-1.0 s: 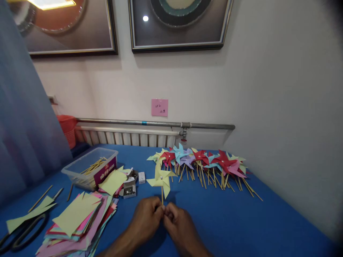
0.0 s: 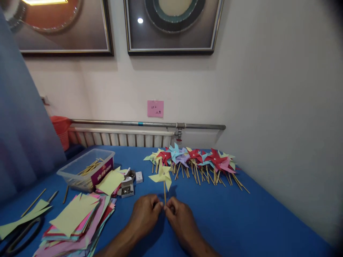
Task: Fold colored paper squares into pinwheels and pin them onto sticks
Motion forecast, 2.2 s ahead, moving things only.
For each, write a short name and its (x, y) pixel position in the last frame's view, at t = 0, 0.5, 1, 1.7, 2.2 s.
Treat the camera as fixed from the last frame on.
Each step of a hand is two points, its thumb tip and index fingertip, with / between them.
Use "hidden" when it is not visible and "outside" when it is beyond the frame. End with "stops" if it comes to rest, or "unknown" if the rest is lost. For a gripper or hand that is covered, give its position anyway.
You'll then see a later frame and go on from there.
yellow paper pinwheel on a stick: (163, 176) (191, 156) stops
right hand: (166, 205)/(166, 212) (193, 177)/(192, 182) (194, 173)/(194, 177) stops

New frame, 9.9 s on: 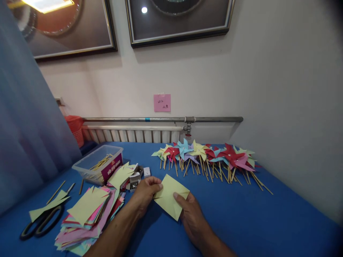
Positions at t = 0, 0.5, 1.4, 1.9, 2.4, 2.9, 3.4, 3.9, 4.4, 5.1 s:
left hand: (166, 184)/(162, 185) (168, 183)/(162, 191) (164, 191)/(167, 193) (170, 187)/(164, 192) (175, 192)/(173, 192) (174, 187)/(165, 193) (171, 183)/(166, 191) (167, 178)/(162, 185) (176, 191)/(172, 190) (174, 190)/(169, 188)
right hand: (173, 191)/(171, 184) (172, 192)/(172, 186) (176, 188)/(173, 188) (179, 186)/(169, 184) (172, 192)/(168, 188) (175, 188)/(174, 193) (177, 187)/(177, 197) (171, 194)/(168, 193) (173, 189)/(170, 193) (170, 192)/(170, 197)

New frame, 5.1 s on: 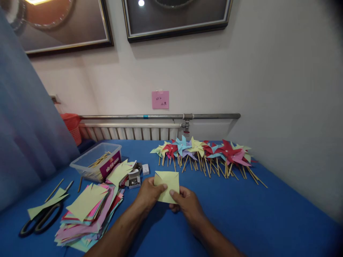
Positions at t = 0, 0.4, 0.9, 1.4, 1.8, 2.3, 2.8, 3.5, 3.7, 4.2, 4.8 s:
yellow paper square with diagonal cuts: (167, 187) (168, 186) (167, 189) (170, 196) (170, 195) (172, 193) (173, 194) (176, 195) (175, 195) (174, 191) (172, 192)
left hand: (172, 185)/(167, 184) (171, 186)/(166, 188) (171, 189)/(170, 185) (173, 187)/(170, 187) (173, 185)/(168, 186) (168, 181)/(163, 183) (165, 182)/(164, 186) (165, 186)/(168, 191) (166, 185)/(167, 190) (165, 183)/(167, 188) (172, 188)/(166, 190)
right hand: (168, 188)/(169, 192) (167, 188)/(172, 196) (173, 183)/(170, 188) (172, 185)/(168, 184) (170, 188)/(167, 186) (171, 187)/(168, 186) (172, 186)/(169, 185) (174, 182)/(170, 190) (173, 184)/(170, 190) (171, 186)/(170, 186) (170, 188)/(169, 186)

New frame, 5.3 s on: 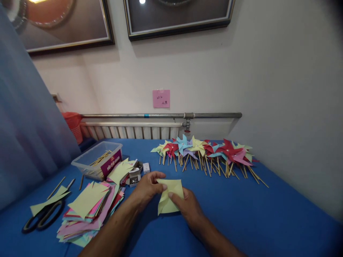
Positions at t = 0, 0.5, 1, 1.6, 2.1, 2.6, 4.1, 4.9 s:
yellow paper square with diagonal cuts: (170, 195) (170, 195) (169, 201) (169, 204) (170, 187) (175, 188) (178, 192) (178, 193)
left hand: (170, 187)/(165, 177) (167, 179)/(164, 177) (163, 188)/(164, 192) (163, 201)/(164, 196) (166, 185)/(161, 181) (173, 187)/(166, 184) (168, 187)/(176, 193) (167, 188)/(176, 192)
right hand: (166, 191)/(164, 189) (166, 191)/(164, 189) (167, 195)/(164, 195) (165, 201)/(163, 203) (176, 182)/(168, 181) (173, 185)/(171, 181) (173, 187)/(170, 184) (173, 184)/(169, 186)

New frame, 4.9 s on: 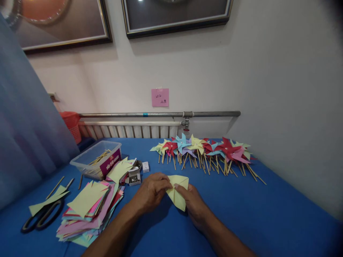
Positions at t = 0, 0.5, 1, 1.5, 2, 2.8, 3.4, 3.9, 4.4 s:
yellow paper square with diagonal cuts: (177, 191) (177, 188) (172, 190) (173, 189) (172, 192) (171, 192) (169, 199) (169, 196) (171, 183)
left hand: (167, 186)/(175, 190) (166, 185)/(172, 185) (173, 191)/(166, 189) (168, 181)/(163, 185) (169, 186)/(165, 186) (166, 179)/(163, 180) (164, 198)/(167, 190) (163, 197)/(166, 189) (170, 184)/(167, 177)
right hand: (172, 182)/(168, 184) (172, 184)/(170, 183) (169, 187)/(166, 187) (170, 185)/(169, 186) (170, 189)/(166, 186) (169, 190)/(166, 189) (167, 198)/(166, 201) (166, 194)/(164, 195) (169, 185)/(168, 178)

